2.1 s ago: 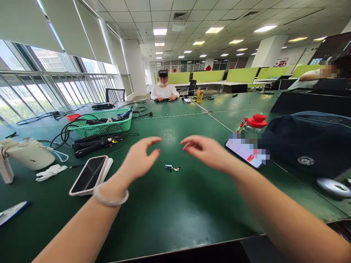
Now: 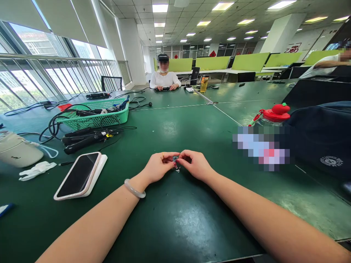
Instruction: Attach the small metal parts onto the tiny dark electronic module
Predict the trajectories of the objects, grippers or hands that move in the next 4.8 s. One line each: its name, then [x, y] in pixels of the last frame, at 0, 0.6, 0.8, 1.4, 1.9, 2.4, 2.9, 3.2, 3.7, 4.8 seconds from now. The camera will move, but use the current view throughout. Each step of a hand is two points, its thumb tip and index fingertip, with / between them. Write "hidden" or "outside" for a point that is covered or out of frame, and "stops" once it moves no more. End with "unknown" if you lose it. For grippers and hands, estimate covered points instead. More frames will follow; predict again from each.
tiny dark electronic module: [175, 159] [168, 156] [170, 157] [173, 161] [173, 161] [171, 158] [172, 160] [173, 161] stops
left hand: [176, 164]/[179, 153] [173, 160]/[172, 153] [173, 162]/[174, 153] [178, 168]/[177, 161] [176, 165]/[175, 158] [173, 162]/[172, 156] [173, 164]/[174, 158] [174, 164]/[175, 159] [173, 164]/[174, 158] [179, 168]/[177, 161]
right hand: [177, 160]/[179, 162] [180, 166]/[181, 168] [180, 165]/[182, 168] [178, 161]/[176, 163] [178, 160]/[179, 162] [180, 170]/[179, 169] [179, 170]/[179, 170] [178, 169]/[178, 169] [179, 165]/[180, 169] [178, 162]/[178, 162]

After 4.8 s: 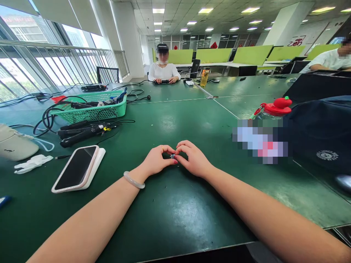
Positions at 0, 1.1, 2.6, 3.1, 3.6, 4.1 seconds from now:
small metal part: hidden hidden [175, 165] [175, 165] [182, 154] hidden
left hand: [178, 162]/[176, 155] [175, 157]/[174, 152] [176, 154]/[173, 148] [176, 156]/[175, 149] [177, 158]/[175, 151] [177, 162]/[176, 155]
right hand: [177, 156]/[177, 156] [177, 151]/[176, 152] [177, 165]/[180, 164] [180, 162]/[181, 164] [187, 153]/[187, 156] [180, 155]/[180, 158]

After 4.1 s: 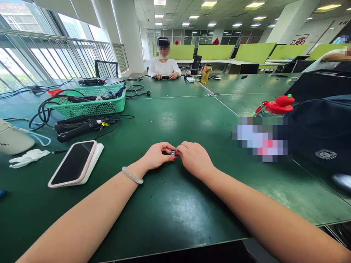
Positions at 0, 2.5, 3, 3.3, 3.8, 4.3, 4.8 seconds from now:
tiny dark electronic module: [173, 153] hidden [118, 137] [127, 139] [145, 143] [170, 148] [168, 147]
left hand: [176, 159]/[175, 152] [116, 144]/[119, 142] [121, 136]/[122, 136] [124, 136]/[125, 136] [175, 149]/[176, 145] [170, 148]/[172, 144] [164, 144]/[163, 148]
right hand: [179, 151]/[179, 154] [180, 150]/[178, 152] [179, 151]/[177, 153] [176, 155]/[175, 158] [170, 160]/[171, 152] [172, 158]/[173, 156] [173, 158]/[175, 158]

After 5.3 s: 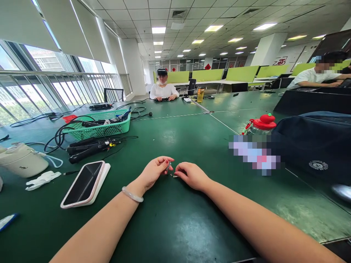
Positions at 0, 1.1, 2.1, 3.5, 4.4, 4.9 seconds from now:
tiny dark electronic module: [169, 164] [170, 167] [173, 168] [175, 168] stops
left hand: [171, 160]/[173, 161] [173, 164]/[172, 161] [174, 167]/[175, 169] [176, 171]/[179, 161] [175, 172]/[181, 164] [175, 173]/[180, 165]
right hand: [176, 173]/[177, 175] [182, 173]/[177, 174] [182, 170]/[178, 170] [181, 169]/[179, 167] [180, 170]/[179, 167] [179, 171]/[179, 171]

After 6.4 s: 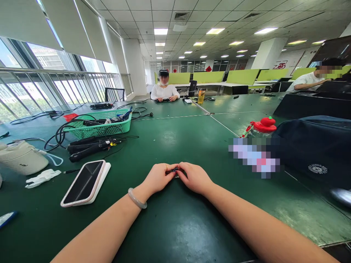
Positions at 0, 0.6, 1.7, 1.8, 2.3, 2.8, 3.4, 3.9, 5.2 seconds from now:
tiny dark electronic module: [175, 170] [176, 169] [176, 168] [176, 169] [174, 169] [169, 167] [170, 165] [175, 172] [171, 167]
left hand: [175, 173]/[180, 165] [176, 174]/[180, 164] [175, 172]/[179, 163] [175, 173]/[179, 163] [175, 175]/[180, 163] [169, 170]/[174, 160] [171, 167]/[173, 161] [179, 177]/[178, 170] [175, 171]/[172, 165]

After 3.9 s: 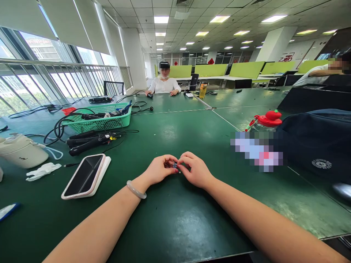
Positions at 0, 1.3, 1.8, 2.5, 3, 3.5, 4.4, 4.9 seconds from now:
tiny dark electronic module: [175, 166] [171, 161] [175, 164] [175, 164] [170, 157] [169, 158] [173, 160] [170, 156]
left hand: [179, 171]/[178, 164] [175, 165]/[173, 159] [180, 169]/[178, 163] [180, 170]/[178, 162] [174, 162]/[171, 155] [172, 162]/[170, 156] [177, 165]/[174, 159] [174, 159]/[171, 153]
right hand: [180, 165]/[178, 167] [176, 168]/[174, 169] [177, 163]/[176, 164] [179, 165]/[179, 162] [180, 162]/[179, 161] [174, 174]/[173, 175] [179, 161]/[178, 162] [177, 173]/[177, 164]

